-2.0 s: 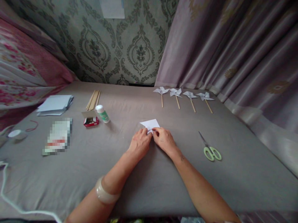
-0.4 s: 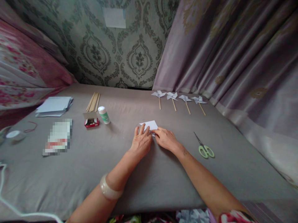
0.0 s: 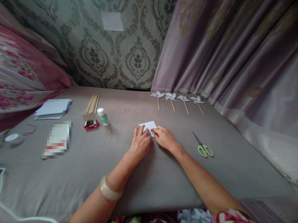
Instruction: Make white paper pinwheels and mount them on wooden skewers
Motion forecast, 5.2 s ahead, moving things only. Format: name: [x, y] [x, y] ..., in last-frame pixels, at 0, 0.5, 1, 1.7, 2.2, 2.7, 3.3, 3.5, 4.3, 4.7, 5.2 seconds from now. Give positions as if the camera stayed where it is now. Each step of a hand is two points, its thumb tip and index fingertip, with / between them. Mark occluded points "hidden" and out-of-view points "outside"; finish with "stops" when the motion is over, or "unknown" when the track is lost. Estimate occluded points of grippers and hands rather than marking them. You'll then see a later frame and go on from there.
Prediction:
white paper pinwheel: [149, 128] [148, 127] [152, 129] [151, 128] [153, 129] [153, 131] stops
left hand: [149, 140]/[152, 137] [148, 140]/[151, 138] [144, 136]/[149, 135] [152, 136]/[154, 137] [149, 134]/[154, 135] [142, 127]/[142, 125] [149, 135]/[149, 134] [150, 136]/[150, 136] [151, 137]/[151, 138] stops
right hand: [155, 133]/[151, 131] [154, 133]/[149, 132] [162, 132]/[160, 128] [162, 131]/[159, 128] [161, 135]/[155, 133] [156, 138]/[154, 139] [155, 144]/[154, 142] [155, 144]/[154, 142] [156, 144]/[154, 142] [156, 142]/[155, 142] [157, 137]/[152, 136]

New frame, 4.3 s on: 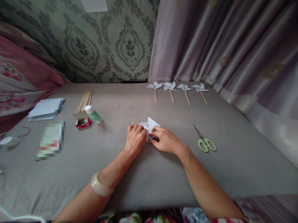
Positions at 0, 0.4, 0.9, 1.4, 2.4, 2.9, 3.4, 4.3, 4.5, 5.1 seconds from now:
left hand: [146, 133]/[147, 134] [146, 133]/[147, 135] [145, 133]/[146, 135] [146, 133]/[146, 135] [137, 125]/[138, 126] [140, 128]/[142, 129] [143, 133]/[146, 133] [145, 133]/[148, 133] [145, 133]/[147, 133] [148, 135]/[147, 138]
right hand: [150, 141]/[149, 139] [151, 138]/[150, 138] [151, 133]/[147, 132] [152, 133]/[148, 132] [156, 128]/[150, 129] [157, 133]/[153, 133] stops

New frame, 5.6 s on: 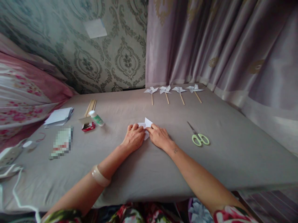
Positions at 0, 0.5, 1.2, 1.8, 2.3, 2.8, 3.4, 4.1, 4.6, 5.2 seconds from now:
green and white glue stick: [96, 118] [96, 118] [96, 118] [96, 118] [96, 118] [96, 118] [96, 118] [96, 120] [97, 118] [105, 114]
left hand: [145, 134]/[144, 136] [144, 134]/[143, 135] [147, 135]/[144, 134] [148, 136]/[145, 135] [144, 135]/[143, 134] [138, 130]/[140, 130] [142, 133]/[143, 129] [99, 118]/[89, 119] [100, 120]/[92, 118] [109, 117]/[106, 116]
right hand: [150, 131]/[146, 131] [148, 131]/[147, 133] [148, 132]/[147, 133] [149, 131]/[148, 134] [147, 132]/[146, 132] [151, 127]/[150, 128] [151, 137]/[151, 135] [150, 127]/[154, 131] [150, 124]/[154, 129] [149, 123]/[152, 127]

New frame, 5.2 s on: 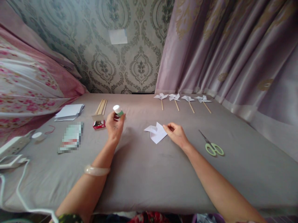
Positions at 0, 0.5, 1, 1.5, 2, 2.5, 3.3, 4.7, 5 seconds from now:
green and white glue stick: [119, 113] [155, 123] [168, 123] [171, 122] [162, 124] [158, 124] [159, 124] [167, 126] [162, 126]
left hand: [124, 115]/[121, 114] [158, 125]/[156, 124] [151, 134]/[152, 132] [153, 134]/[155, 135] [153, 135]/[155, 139] stops
right hand: [164, 126]/[165, 131] [157, 131]/[156, 125] [171, 123]/[170, 122] [170, 120]/[173, 117] [159, 125]/[161, 121] [156, 126]/[156, 121] [157, 127]/[157, 123] [167, 125]/[168, 121] [161, 127]/[160, 123]

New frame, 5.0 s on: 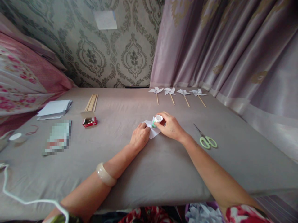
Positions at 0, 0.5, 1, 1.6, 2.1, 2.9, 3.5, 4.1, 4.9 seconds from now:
white paper pinwheel: [153, 129] [152, 130] [153, 130] [154, 128] [149, 137] [150, 129] [151, 128] [152, 127] [154, 126]
green and white glue stick: [157, 121] [152, 121] [152, 121] [164, 98] [147, 120] [97, 116] stops
left hand: [149, 130]/[150, 134] [149, 130]/[150, 133] [149, 131]/[149, 134] [148, 130]/[150, 132] [154, 126]/[153, 126] [103, 119]/[100, 121] [105, 124]/[101, 127] [145, 130]/[146, 129] [149, 132]/[151, 135]
right hand: [156, 123]/[155, 119] [152, 123]/[152, 122] [152, 123]/[153, 122] [170, 100]/[172, 95] [155, 122]/[153, 123] [159, 122]/[160, 123] [159, 122]/[160, 124] [152, 136]/[150, 137] [154, 136]/[151, 138]

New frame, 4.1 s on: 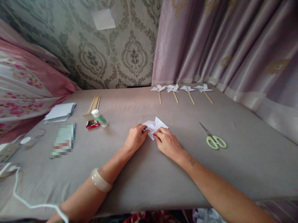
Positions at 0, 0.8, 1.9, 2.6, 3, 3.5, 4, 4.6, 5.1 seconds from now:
left hand: [148, 131]/[149, 130] [152, 133]/[153, 135] stops
right hand: [155, 137]/[153, 138] [157, 136]/[153, 138] [160, 130]/[156, 129] [159, 130]/[154, 130] [158, 140]/[155, 134] [156, 137]/[155, 137] [157, 131]/[155, 132] stops

